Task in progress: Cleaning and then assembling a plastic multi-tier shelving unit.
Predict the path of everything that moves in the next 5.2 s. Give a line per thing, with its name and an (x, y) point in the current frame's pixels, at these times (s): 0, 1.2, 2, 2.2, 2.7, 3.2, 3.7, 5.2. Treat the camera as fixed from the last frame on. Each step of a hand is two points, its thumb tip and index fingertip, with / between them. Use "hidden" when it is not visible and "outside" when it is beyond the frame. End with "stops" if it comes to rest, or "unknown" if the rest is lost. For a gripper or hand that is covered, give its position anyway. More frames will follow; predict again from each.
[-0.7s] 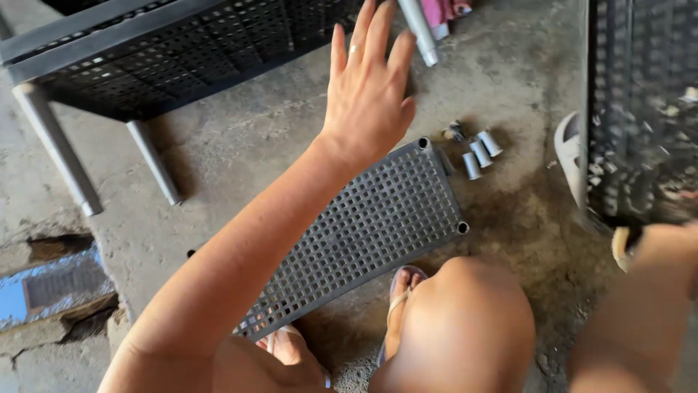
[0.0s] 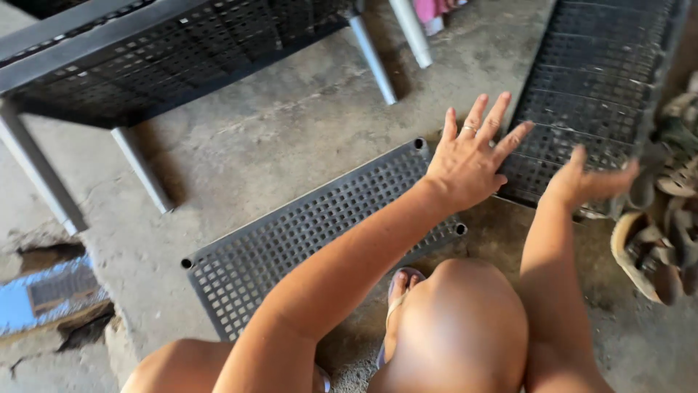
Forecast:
black perforated plastic shelf panel: (589, 98) (544, 168) stops
partly assembled black shelving unit with grey poles: (185, 52) (249, 23) (188, 66) (198, 55) (237, 80) (235, 66) (257, 76) (190, 124)
black perforated plastic shelf panel: (316, 235) (316, 235) (316, 235) (316, 235) (316, 235) (316, 235) (316, 235) (323, 270)
left hand: (499, 178)/(529, 120) (189, 22)/outside (162, 104)/(101, 40) (133, 129)/(62, 47) (130, 131)/(112, 90) (114, 132)/(54, 125) (120, 140)/(51, 124) (187, 286)/(184, 281)
right hand: (577, 152)/(625, 155) (444, 33)/outside (372, 44)/outside (388, 33)/outside (390, 21)/(385, 2) (397, 34)/outside (433, 41)/outside (450, 209)/(452, 204)

